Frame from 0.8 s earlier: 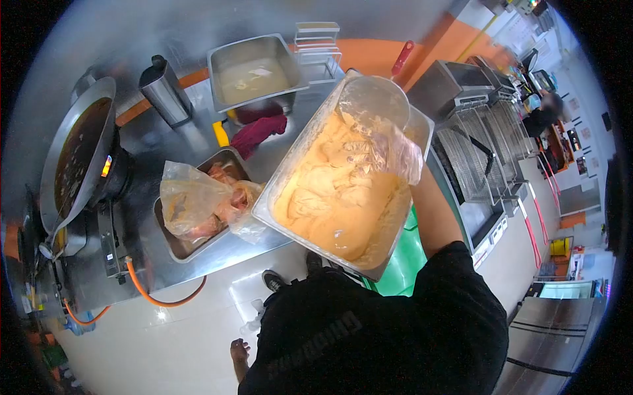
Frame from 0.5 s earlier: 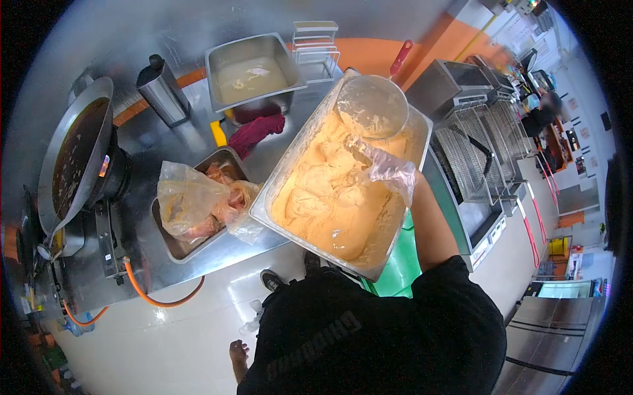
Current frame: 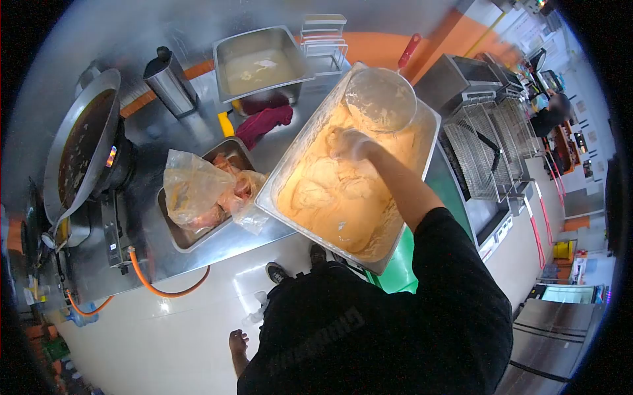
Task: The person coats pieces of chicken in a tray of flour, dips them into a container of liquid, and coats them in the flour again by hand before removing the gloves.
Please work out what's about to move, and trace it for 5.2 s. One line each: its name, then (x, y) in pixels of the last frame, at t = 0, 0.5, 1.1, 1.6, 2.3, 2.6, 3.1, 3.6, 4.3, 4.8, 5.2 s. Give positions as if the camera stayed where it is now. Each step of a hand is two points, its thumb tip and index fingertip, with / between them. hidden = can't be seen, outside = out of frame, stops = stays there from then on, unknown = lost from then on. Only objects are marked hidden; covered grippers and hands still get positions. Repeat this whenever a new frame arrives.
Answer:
clear plastic glove: (350, 145) (357, 128) (361, 172) (372, 179) (392, 152) (389, 150) (363, 176) (369, 188) (345, 199) (362, 156) (358, 149)
left hand: (240, 330)/(239, 327) (246, 337)/(246, 335) (248, 332)/(246, 328) (244, 332)/(244, 331) (242, 324)/(244, 325) (245, 329)/(247, 330) (244, 329)/(244, 327) (240, 327)/(241, 328) (244, 327)/(243, 326) (241, 329)/(240, 326) (208, 313)/(209, 310)
right hand: (334, 152)/(337, 134) (343, 129)/(346, 121) (343, 182)/(353, 170) (360, 196)/(357, 178) (379, 158)/(372, 145) (375, 155)/(371, 137) (345, 181)/(347, 166) (360, 203)/(344, 192) (331, 216)/(318, 204) (343, 158)/(345, 144) (348, 154)/(349, 135)

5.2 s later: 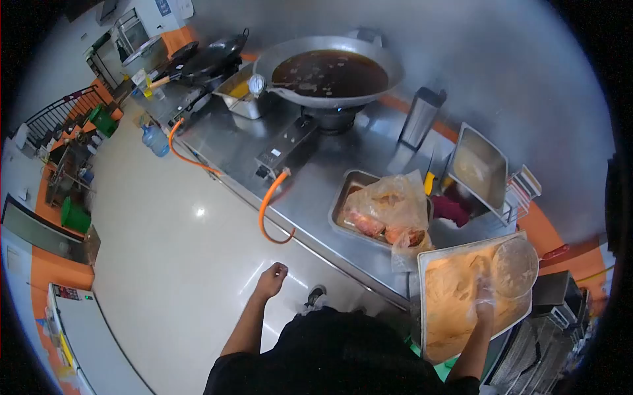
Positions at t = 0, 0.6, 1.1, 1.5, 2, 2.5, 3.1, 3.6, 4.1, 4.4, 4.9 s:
clear plastic glove: (483, 284) (479, 308) (486, 320) (470, 315) (473, 337) (480, 337) (472, 317) (485, 308) (488, 321) (468, 324) hidden
left hand: (286, 271)/(285, 269) (462, 340)/(446, 338) (482, 324)/(478, 320) (488, 318)/(482, 325) (478, 328)/(470, 331) (489, 318)/(482, 336) (491, 297)/(481, 306) (496, 255)/(501, 301) (511, 291)/(494, 313) (471, 324)/(470, 311) (403, 304)/(405, 291)
right hand: (476, 282)/(485, 271) (481, 294)/(491, 287) (492, 309)/(489, 297) (471, 313)/(469, 302) (475, 334)/(477, 323) (469, 350)/(475, 334) (502, 370)/(490, 342) (497, 355)/(502, 345) (499, 358)/(506, 351) (509, 361)/(513, 348) (516, 345)/(512, 322)

